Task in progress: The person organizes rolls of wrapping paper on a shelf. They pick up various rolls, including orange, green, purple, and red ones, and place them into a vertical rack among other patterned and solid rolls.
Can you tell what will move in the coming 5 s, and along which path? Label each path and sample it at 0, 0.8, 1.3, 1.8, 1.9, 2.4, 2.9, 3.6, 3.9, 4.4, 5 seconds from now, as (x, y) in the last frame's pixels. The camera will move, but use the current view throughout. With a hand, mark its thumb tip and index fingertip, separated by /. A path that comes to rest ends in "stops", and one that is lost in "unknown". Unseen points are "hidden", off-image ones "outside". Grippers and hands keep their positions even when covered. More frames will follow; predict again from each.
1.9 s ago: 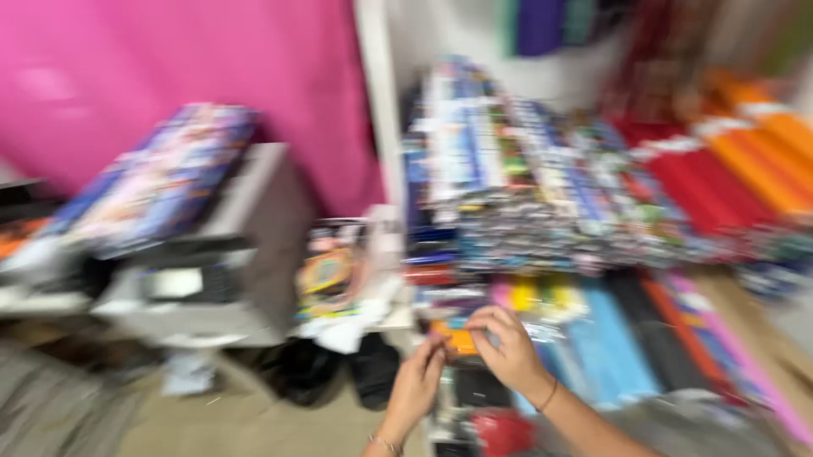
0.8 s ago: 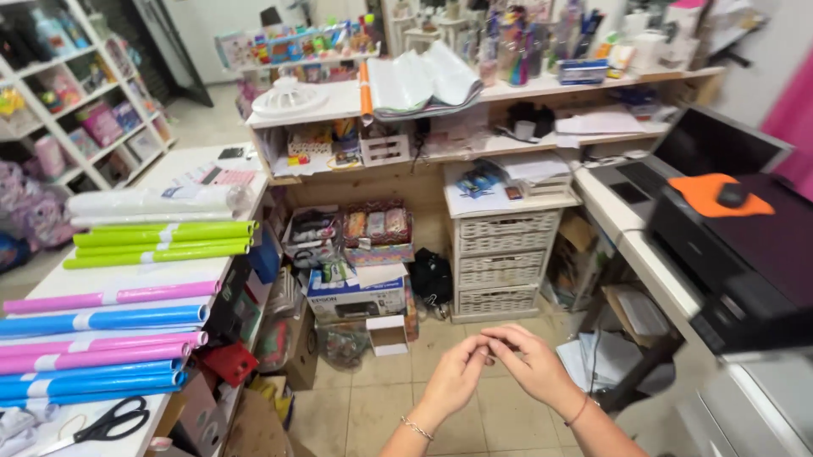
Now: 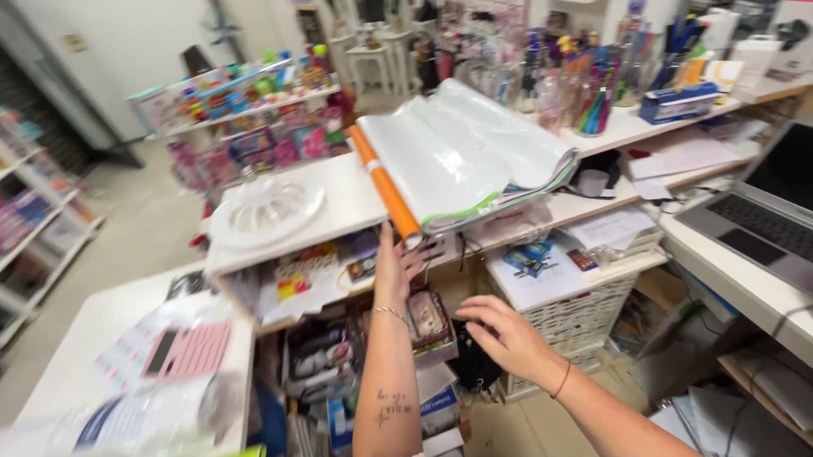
orange paper roll with white band: (382, 182) outside hidden hidden hidden hidden hidden hidden hidden hidden hidden
left hand: (384, 225)/(393, 227) outside unknown
right hand: (471, 326)/(454, 315) outside unknown

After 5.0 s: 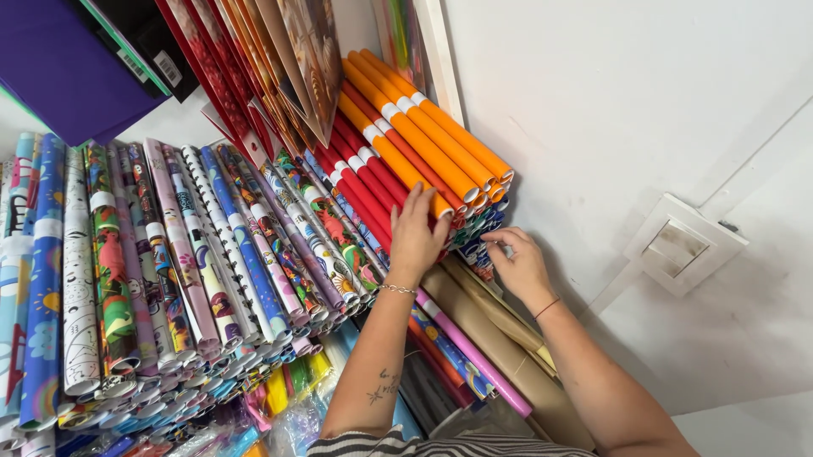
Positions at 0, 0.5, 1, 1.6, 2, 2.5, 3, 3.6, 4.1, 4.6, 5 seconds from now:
orange paper roll with white band: (386, 149) (392, 145) (395, 149) (420, 149) (423, 150) (408, 147) (402, 147) stops
coral red paper roll: (398, 141) (398, 141) (398, 141) (395, 159) (391, 145) (384, 151) stops
left hand: (450, 216)/(435, 189) (459, 215)/(449, 187) (463, 222)/(457, 198) (439, 194)/(436, 175) (431, 168)/(417, 161) (413, 168)/(398, 155) (427, 180)/(416, 164) (465, 215)/(456, 171) (472, 216)/(456, 169) (468, 214)/(449, 179) (454, 227)/(421, 195)
right hand: (490, 244)/(483, 236) (487, 216)/(478, 209) (461, 214)/(459, 193) (499, 212)/(500, 188) (496, 228)/(497, 198) (458, 211)/(465, 187) (467, 209)/(472, 204) (480, 221)/(471, 214) (487, 211)/(490, 183) (495, 223)/(488, 209) (490, 231)/(482, 216)

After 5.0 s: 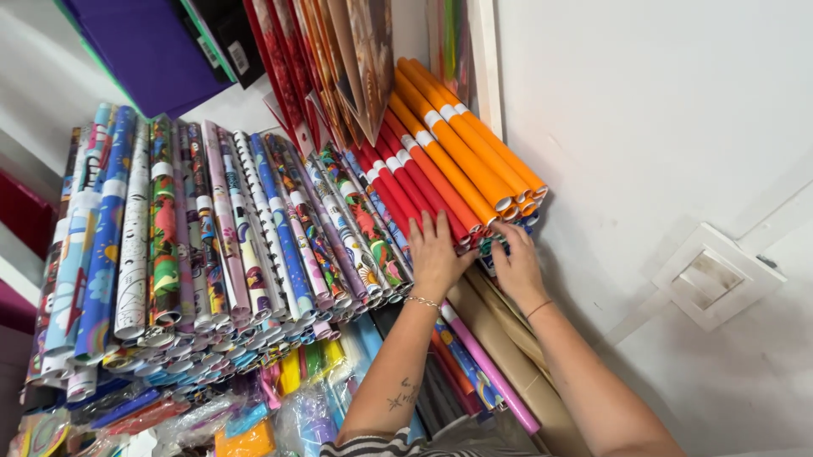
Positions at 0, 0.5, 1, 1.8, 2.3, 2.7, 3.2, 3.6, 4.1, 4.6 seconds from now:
left hand: (482, 235)/(453, 201) (438, 215)/(410, 202) (412, 187)/(388, 177) (421, 315)/(425, 301) (436, 355)/(436, 345) (411, 372)/(408, 359) (358, 399)/(357, 384) (364, 391)/(369, 377) (384, 379)/(388, 367) (389, 356)/(393, 345)
right hand: (517, 244)/(511, 228) (501, 251)/(493, 237) (514, 260)/(504, 251) (456, 327)/(447, 320) (448, 333)/(442, 326) (428, 353)/(422, 346) (408, 307)/(396, 281) (406, 313)/(410, 303) (394, 298)/(397, 297) (415, 343)/(417, 343)

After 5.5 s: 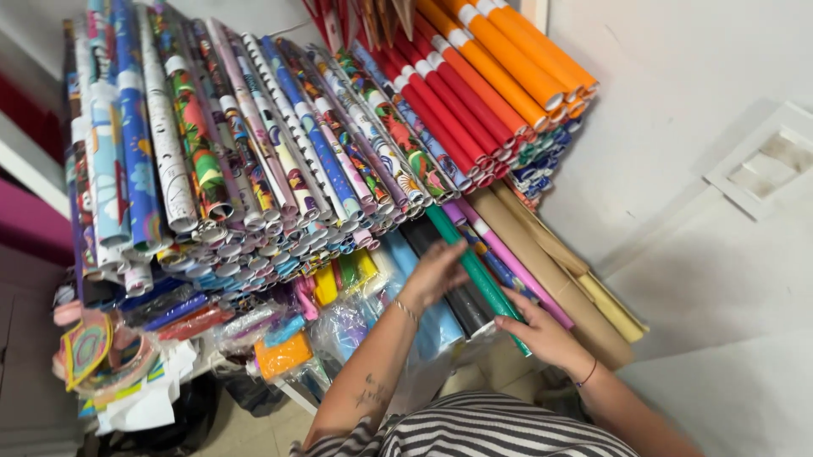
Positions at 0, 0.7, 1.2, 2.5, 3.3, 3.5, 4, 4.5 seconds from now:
dark green paper roll: (467, 260) (468, 260) (467, 263) (507, 262) (624, 256) (627, 257) (613, 255) (617, 251)
left hand: (465, 241)/(461, 245) (440, 216)/(448, 219) (429, 222)/(450, 235) (509, 247)/(516, 257) (547, 143)/(544, 142) (533, 146)/(546, 137) (531, 145)/(536, 136) (541, 133)/(539, 133)
right hand: (501, 319)/(499, 287) (534, 385)/(534, 345) (546, 407)/(539, 376) (616, 406)/(603, 373) (698, 361)/(691, 328) (698, 361)/(693, 328) (684, 357)/(682, 324) (687, 353)/(683, 321)

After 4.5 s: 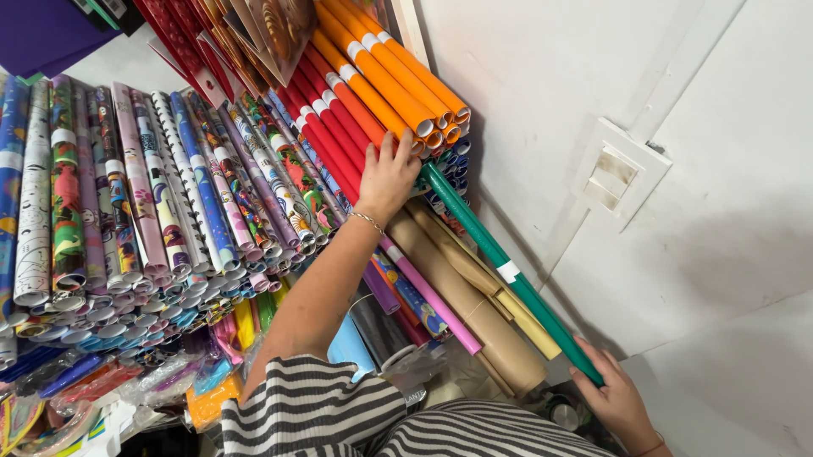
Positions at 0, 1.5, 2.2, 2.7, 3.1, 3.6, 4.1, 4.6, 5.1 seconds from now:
orange paper roll with white band: (363, 89) (353, 82) (335, 62) (326, 49) (332, 56) (347, 75) (348, 82) (354, 90) (354, 90)
coral red paper roll: (348, 96) (340, 98) (321, 78) (311, 64) (317, 72) (334, 90) (335, 97) stops
dark green paper roll: (508, 270) (434, 211) (418, 184) (398, 162) (395, 156) (405, 167) (402, 172) (404, 178) hidden
left hand: (409, 164)/(408, 164) (391, 150)/(388, 150) (368, 116)/(366, 113) (353, 97)/(347, 88) (362, 105)/(361, 102) (385, 136)/(385, 132) (384, 160)/(393, 148) (394, 179)/(369, 131) (393, 176)/(375, 143)
right hand: (575, 371)/(574, 337) (450, 240)/(451, 203) (451, 244)/(444, 207) (421, 216)/(416, 177) (428, 185)/(431, 155) (410, 189)/(413, 161) (410, 190)/(410, 183) (413, 182)/(400, 170) (395, 149)/(383, 132)

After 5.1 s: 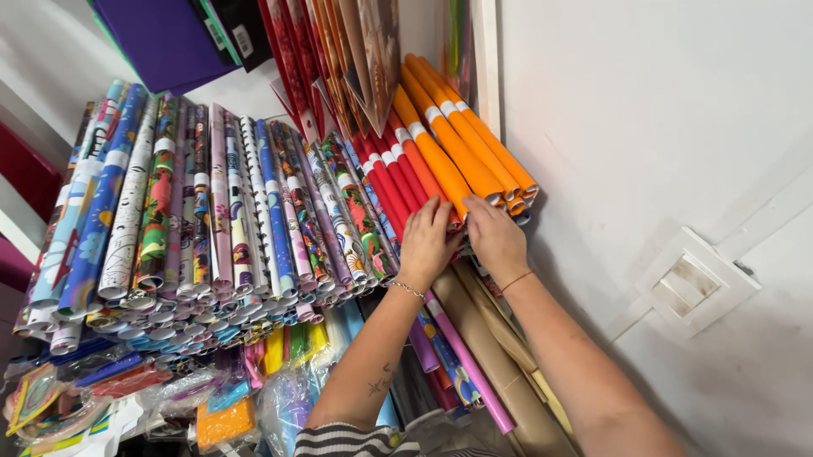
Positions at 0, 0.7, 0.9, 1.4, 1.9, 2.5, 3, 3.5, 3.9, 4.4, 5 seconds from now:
green and coral patterned roll: (353, 206) (353, 206) (353, 206) (353, 206) (353, 206) (353, 206) (324, 205) (327, 197) (276, 221) (133, 230) (34, 191)
white patterned paper roll: hidden hidden hidden hidden hidden hidden hidden (322, 240) (327, 202) (159, 285) outside
left hand: (460, 238)/(449, 203) (477, 236)/(466, 188) (479, 228)/(466, 187) (477, 217)/(477, 182) (493, 323)/(492, 290) (382, 350)/(385, 342) (335, 346)/(342, 326) (345, 297)/(344, 273) (371, 247)/(376, 249) (196, 352)/(179, 309) outside
right hand: (472, 215)/(464, 197) (499, 201)/(498, 194) (487, 194)/(484, 176) (492, 187)/(488, 176) (496, 195)/(503, 196) (410, 302)/(409, 293) (349, 276)/(380, 248) (365, 260)/(387, 241) (344, 304)/(356, 269) (260, 332)/(249, 289) (40, 283)/(96, 237)

